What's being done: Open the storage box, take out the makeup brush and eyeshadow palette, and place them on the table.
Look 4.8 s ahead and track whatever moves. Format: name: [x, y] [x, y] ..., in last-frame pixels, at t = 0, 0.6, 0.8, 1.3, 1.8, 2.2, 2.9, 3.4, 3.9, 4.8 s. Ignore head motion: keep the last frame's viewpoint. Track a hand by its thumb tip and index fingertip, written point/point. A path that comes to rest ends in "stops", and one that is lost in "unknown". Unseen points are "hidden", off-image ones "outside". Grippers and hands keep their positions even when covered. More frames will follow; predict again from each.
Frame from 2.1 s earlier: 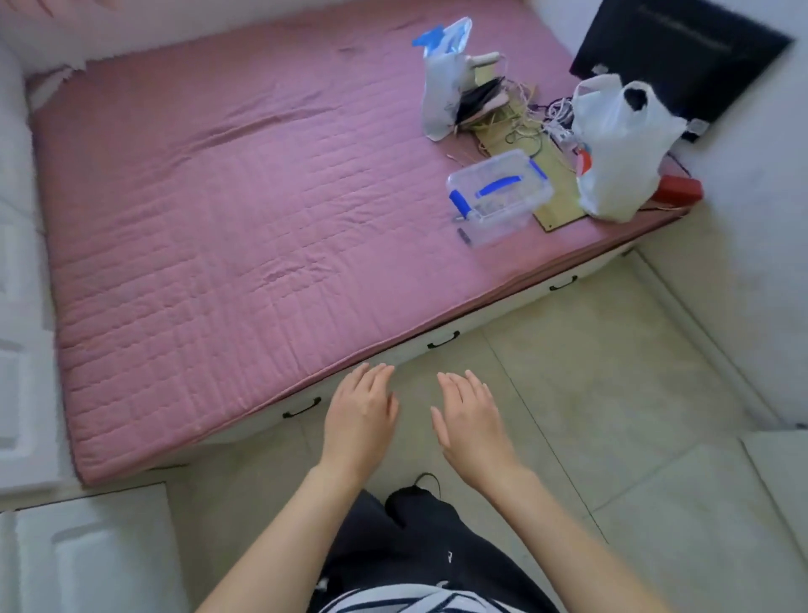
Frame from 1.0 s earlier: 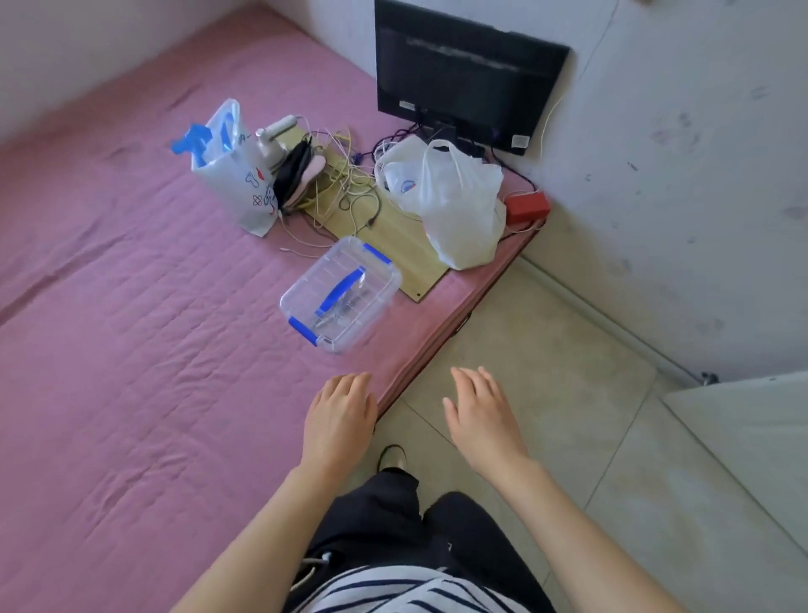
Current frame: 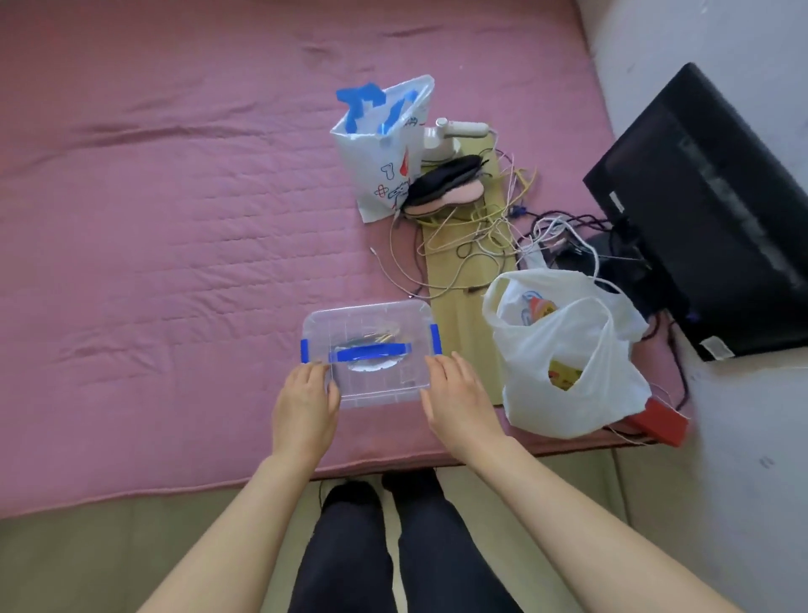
clear plastic lid with blue handle: [371, 350] [371, 350] [371, 350] [371, 350] [371, 350] [371, 350] [372, 353] [372, 338] [363, 268] [365, 279]
left hand: [326, 388]/[325, 371] [308, 364]/[290, 348] [308, 361]/[291, 349] [306, 359]/[304, 355] [296, 363]/[305, 363] [297, 371]/[299, 357] [358, 361]/[357, 344] [356, 342]/[358, 329] [349, 274]/[349, 262] [344, 280]/[348, 273]
right hand: [426, 388]/[431, 357] [421, 345]/[434, 323] [419, 339]/[436, 319] [432, 341]/[437, 317] [444, 341]/[446, 322] [450, 352]/[449, 322] [385, 370]/[386, 343] [385, 342]/[385, 328] [376, 276]/[378, 262] [375, 277]/[375, 267]

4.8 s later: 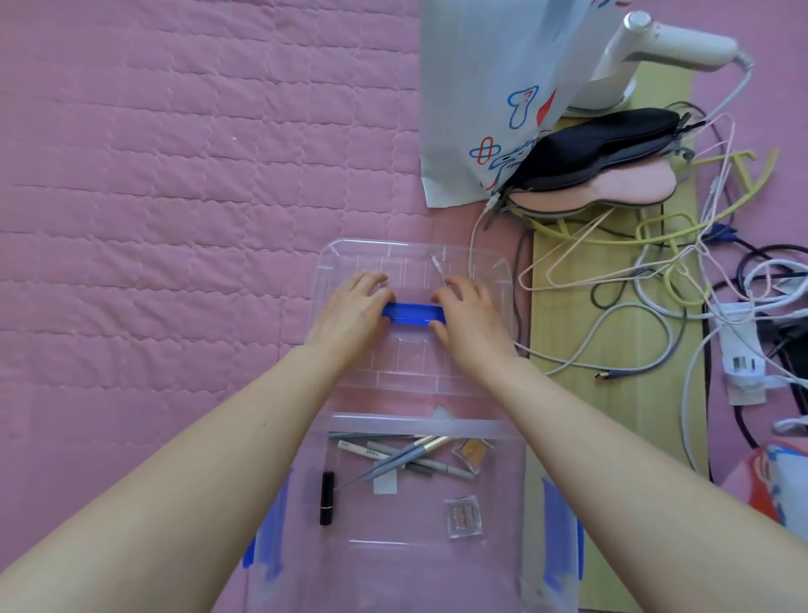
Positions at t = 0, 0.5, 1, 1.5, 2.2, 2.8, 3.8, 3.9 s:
black lipstick tube: [327, 498] [327, 498] hidden hidden hidden [384, 542] hidden hidden
pair of gray and white makeup pencils: [398, 460] [398, 460] [398, 460] [398, 460] [398, 460] [398, 460] [398, 460] [416, 502]
small clear case of pinkish eyeshadow: [463, 517] [463, 517] [463, 517] [456, 507] [444, 502] [442, 504] hidden hidden
left hand: [375, 316]/[384, 301] [386, 320]/[393, 294] [388, 482]/[403, 461] [347, 515]/[334, 490] [333, 508]/[340, 487] [351, 509]/[368, 469] [391, 494]/[392, 487] [388, 477]/[388, 466]
right hand: [436, 321]/[438, 298] [464, 331]/[458, 302] [477, 494]/[468, 455] [456, 527]/[472, 512] [452, 509]/[475, 479] [439, 512]/[457, 498] [455, 501]/[457, 485] [454, 492]/[460, 467]

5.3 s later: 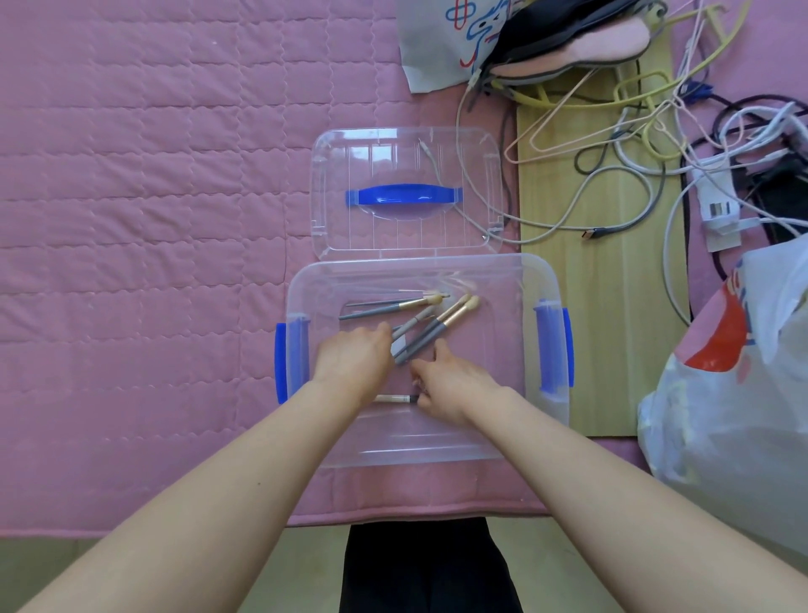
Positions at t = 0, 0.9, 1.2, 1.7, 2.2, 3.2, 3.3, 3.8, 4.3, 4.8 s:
pair of gray and white makeup pencils: [394, 373] [405, 389] [409, 379] [390, 479] hidden hidden hidden hidden hidden hidden
small clear case of orange eyeshadow: hidden hidden hidden [497, 416] outside hidden hidden hidden hidden hidden
left hand: [376, 342]/[375, 337] [373, 393]/[378, 384] [374, 388]/[374, 383] [390, 435]/[390, 463] unknown
right hand: [420, 394]/[421, 384] [451, 369]/[461, 355] [440, 366]/[455, 358] [472, 383]/[487, 410] unknown

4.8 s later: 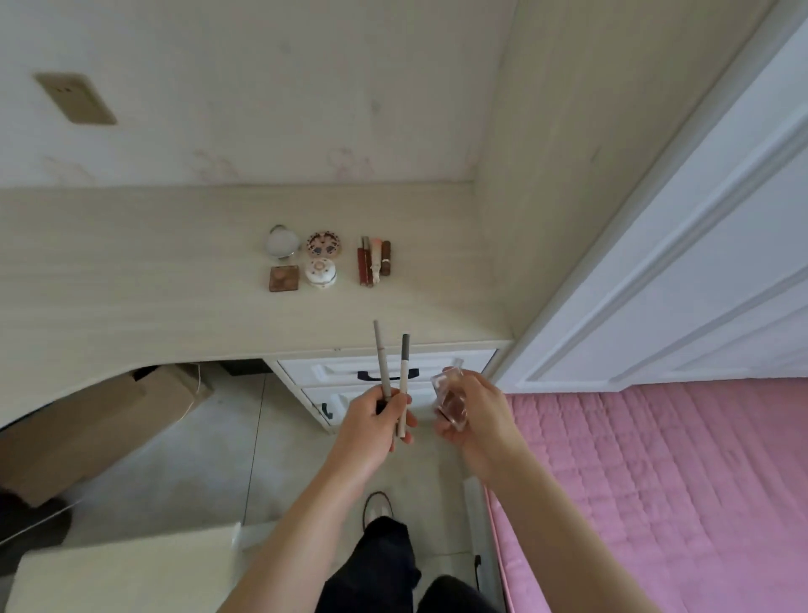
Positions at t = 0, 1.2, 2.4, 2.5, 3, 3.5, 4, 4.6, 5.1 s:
black lipstick tube: [381, 406] hidden hidden [398, 265] [408, 267] stops
pair of gray and white makeup pencils: [394, 378] [409, 284] [412, 282] [408, 279] [395, 270] [393, 268] [398, 276] stops
small clear case of orange eyeshadow: [448, 387] [435, 275] [428, 267] [424, 265] [419, 260] stops
small clear case of pinkish eyeshadow: [451, 408] [437, 279] [433, 266] [431, 265] [435, 275] [425, 276] stops
left hand: [400, 394]/[411, 403] [412, 281]/[414, 284] [398, 272]/[400, 271] [399, 271]/[404, 269] [409, 266]/[405, 265] [407, 262]/[402, 260] [400, 254]/[400, 255] [391, 292]/[405, 275] [422, 365]/[445, 354]
right hand: [442, 386]/[435, 380] [432, 265]/[432, 267] [436, 262]/[440, 261] [432, 261]/[435, 259] [430, 274]/[436, 270] [426, 274]/[433, 267] [440, 264]/[443, 261] [425, 304]/[442, 291] [447, 415]/[479, 401]

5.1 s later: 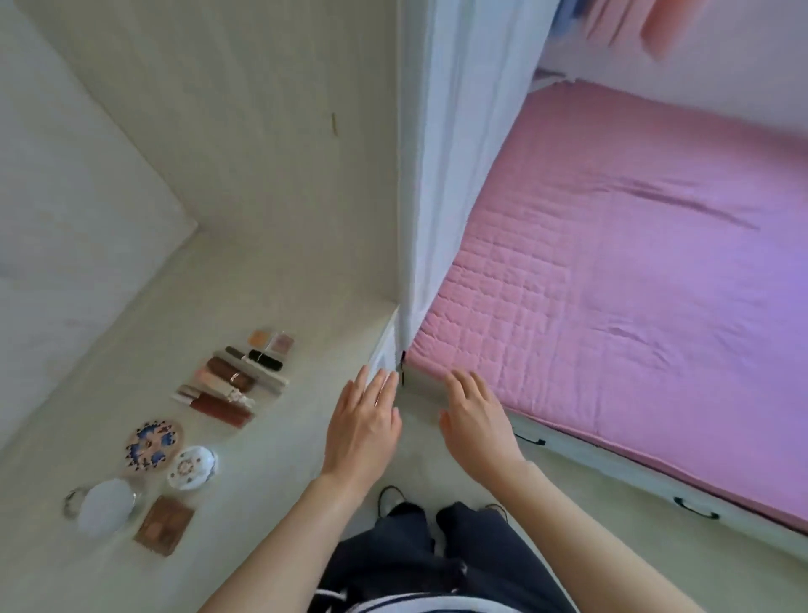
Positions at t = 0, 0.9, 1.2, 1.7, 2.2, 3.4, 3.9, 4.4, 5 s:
left hand: [391, 409]/[390, 378] [778, 532]/outside outside outside outside outside outside outside outside
right hand: [447, 411]/[448, 374] outside outside outside outside outside outside outside outside

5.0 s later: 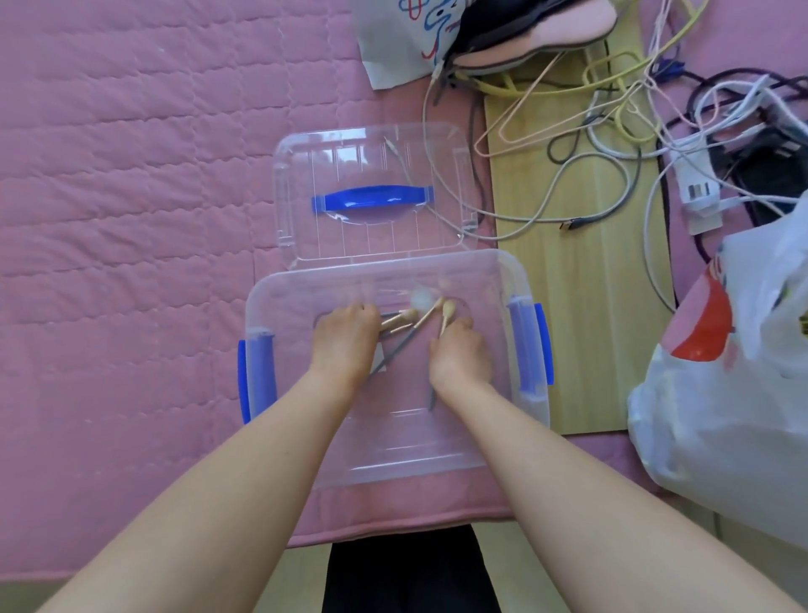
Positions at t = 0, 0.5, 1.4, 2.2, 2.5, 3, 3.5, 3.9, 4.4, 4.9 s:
bunch of gray-handled makeup brushes: [389, 322] [392, 328] [376, 324] [390, 338] [361, 352] [272, 612] hidden hidden hidden hidden
pair of gray-handled makeup brushes: [431, 335] [435, 340] [430, 325] [427, 353] [443, 374] [518, 567] hidden hidden hidden hidden
left hand: [349, 329]/[362, 319] [364, 327]/[364, 320] [361, 343]/[350, 332] [381, 356]/[373, 353] [364, 366]/[372, 377] outside/[405, 606] unknown
right hand: [450, 335]/[463, 329] [431, 340]/[447, 331] [418, 324]/[439, 338] [430, 351]/[425, 339] [448, 376]/[445, 356] [514, 606]/[501, 536] unknown

